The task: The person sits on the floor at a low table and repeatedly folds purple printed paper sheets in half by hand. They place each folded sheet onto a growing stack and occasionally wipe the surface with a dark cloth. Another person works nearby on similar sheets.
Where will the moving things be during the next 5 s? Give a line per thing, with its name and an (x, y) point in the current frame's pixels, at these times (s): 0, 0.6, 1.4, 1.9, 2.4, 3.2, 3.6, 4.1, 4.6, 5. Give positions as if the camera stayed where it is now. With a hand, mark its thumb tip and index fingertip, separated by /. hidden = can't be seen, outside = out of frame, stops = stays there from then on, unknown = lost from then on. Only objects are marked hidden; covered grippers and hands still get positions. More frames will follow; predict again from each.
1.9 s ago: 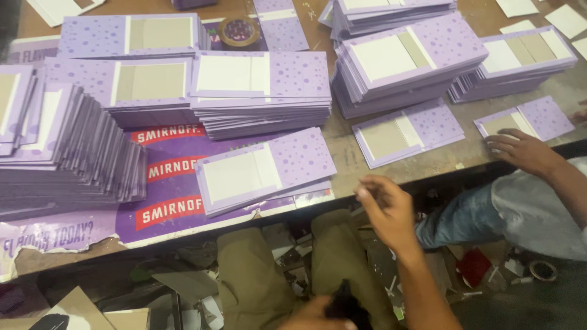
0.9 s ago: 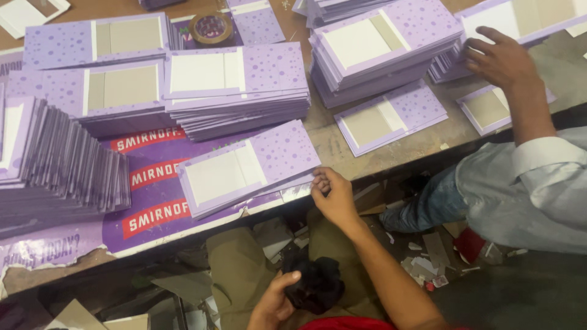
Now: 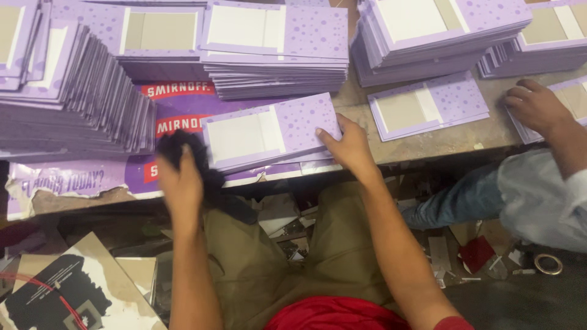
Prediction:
black cloth: (194, 165) (198, 150) (276, 152) (266, 145) (177, 178) (186, 162) (187, 161) (179, 148) (275, 167) (207, 143)
purple dotted card sheet: (271, 130) (274, 136) (261, 146) (259, 136) (267, 140) (271, 125) (270, 117) (264, 137) (272, 149) (278, 146)
thin stack of purple sheets: (274, 147) (275, 155) (271, 158) stops
left hand: (185, 147)/(171, 135) (198, 136)/(181, 127) (326, 131)/(316, 117) (346, 130)/(336, 118) (233, 142)/(215, 135) (234, 131)/(212, 121) (204, 161)/(175, 162) (188, 145)/(166, 149) (337, 142)/(330, 115) (216, 155)/(204, 140)
right hand: (320, 133)/(326, 123) (314, 159)/(337, 118) (330, 168)/(331, 105) (326, 159)/(328, 103) (325, 168)/(324, 104) (326, 159)/(331, 92) (333, 122)/(341, 109) (324, 165)/(319, 138) (327, 164)/(337, 120) (321, 174)/(327, 113)

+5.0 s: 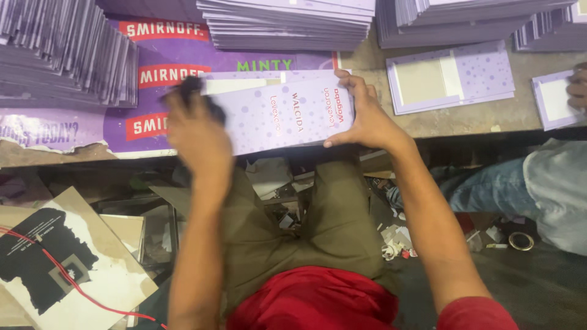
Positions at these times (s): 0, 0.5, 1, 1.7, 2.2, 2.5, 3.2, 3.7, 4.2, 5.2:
black cloth: (200, 99) (169, 107) (170, 105) (168, 104) (169, 101) (168, 93) (182, 104) hidden hidden hidden
purple dotted card sheet: (280, 112) (269, 92) outside outside outside outside outside outside outside outside
left hand: (210, 115)/(196, 95) (186, 124)/(171, 102) (186, 121)/(168, 98) (187, 117)/(167, 96) (190, 114)/(168, 93) (186, 107)/(168, 87) (199, 119)/(183, 101) (215, 106)/(207, 87) (214, 104)/(209, 86) (220, 88)/(215, 72)
right hand: (327, 149)/(342, 79) (330, 133)/(337, 51) outside outside outside outside outside outside outside outside

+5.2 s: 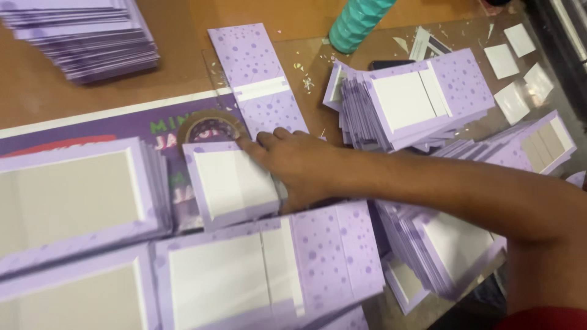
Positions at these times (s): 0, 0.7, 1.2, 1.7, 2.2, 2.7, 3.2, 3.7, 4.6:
purple dotted card sheet: (271, 179) (257, 196) (270, 202) (242, 213) (233, 218) (241, 239) stops
purple dotted card sheet: (275, 305) (275, 305) (275, 305) (275, 305) (275, 305) (275, 305) (261, 324) (259, 318) (259, 316)
left hand: (192, 291)/(181, 275) outside outside outside outside outside outside outside outside
right hand: (276, 225)/(239, 131) (271, 249)/(215, 163) (278, 257)/(247, 163) (259, 251)/(236, 179) (258, 265)/(222, 173) (327, 275)/(339, 258) (326, 310)/(337, 290) (312, 312)/(324, 288) (309, 302)/(323, 262)

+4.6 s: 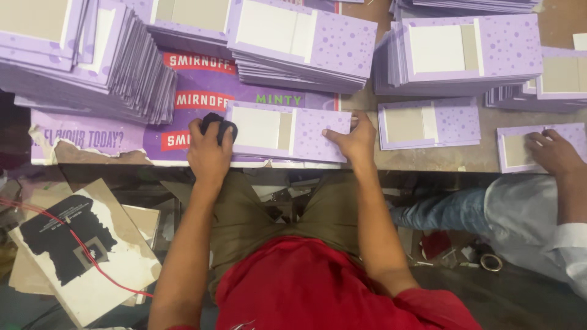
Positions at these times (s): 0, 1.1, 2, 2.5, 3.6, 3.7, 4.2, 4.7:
black cloth: (216, 126) (196, 114) stops
left hand: (230, 131)/(219, 124) (311, 134)/(308, 107) (312, 133)/(308, 106) (320, 143)/(304, 107) (322, 140)/(305, 106) (322, 140)/(306, 105) (318, 135)/(306, 104) (318, 135)/(307, 106)
right hand: (326, 132)/(347, 114) (326, 119)/(344, 116) (327, 117)/(346, 106) (325, 154)/(345, 139) (328, 124)/(344, 112) (325, 114)/(340, 103) (322, 142)/(348, 119) (325, 104)/(349, 87)

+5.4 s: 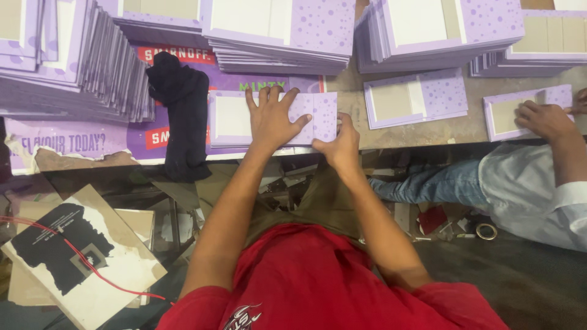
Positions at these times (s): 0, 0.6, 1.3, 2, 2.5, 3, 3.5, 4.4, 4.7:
purple dotted card sheet: (273, 117) (273, 118) (273, 115) (272, 117) (274, 118) (272, 123) (272, 116) (289, 116) (284, 116)
left hand: (309, 119)/(295, 91) (309, 120)/(295, 90) (308, 133)/(292, 89) (308, 133)/(292, 90) (308, 132)/(293, 90) (308, 131)/(291, 89) (308, 130)/(293, 89) (293, 108)/(274, 83) (297, 107)/(276, 85)
right hand: (314, 140)/(332, 118) (313, 136)/(330, 118) (316, 138)/(337, 111) (315, 137)/(332, 111) (312, 124)/(336, 100) (316, 160)/(338, 129) (319, 143)/(336, 128) (339, 125)/(338, 113) (328, 113)/(327, 103)

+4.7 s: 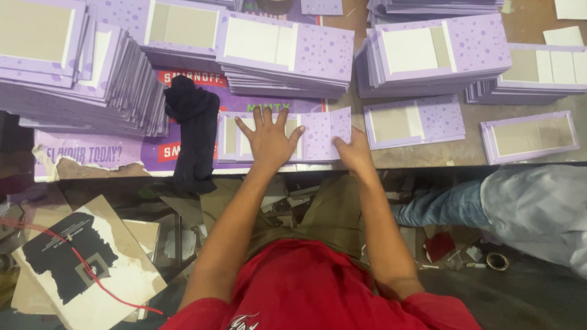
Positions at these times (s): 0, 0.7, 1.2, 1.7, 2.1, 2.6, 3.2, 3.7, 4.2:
left hand: (303, 128)/(283, 107) (307, 122)/(282, 107) (302, 117)/(291, 109) (304, 116)/(289, 102) (307, 118)/(291, 105) (303, 119)/(290, 104) (303, 143)/(289, 124) (301, 144)/(297, 119) (301, 158)/(304, 131)
right hand: (332, 135)/(332, 125) (342, 149)/(340, 143) (336, 150)/(335, 145) (331, 155)/(331, 144) (329, 150)/(327, 134) (329, 147)/(323, 140) (337, 151)/(329, 146) (333, 151)/(323, 146) (339, 159)/(330, 152)

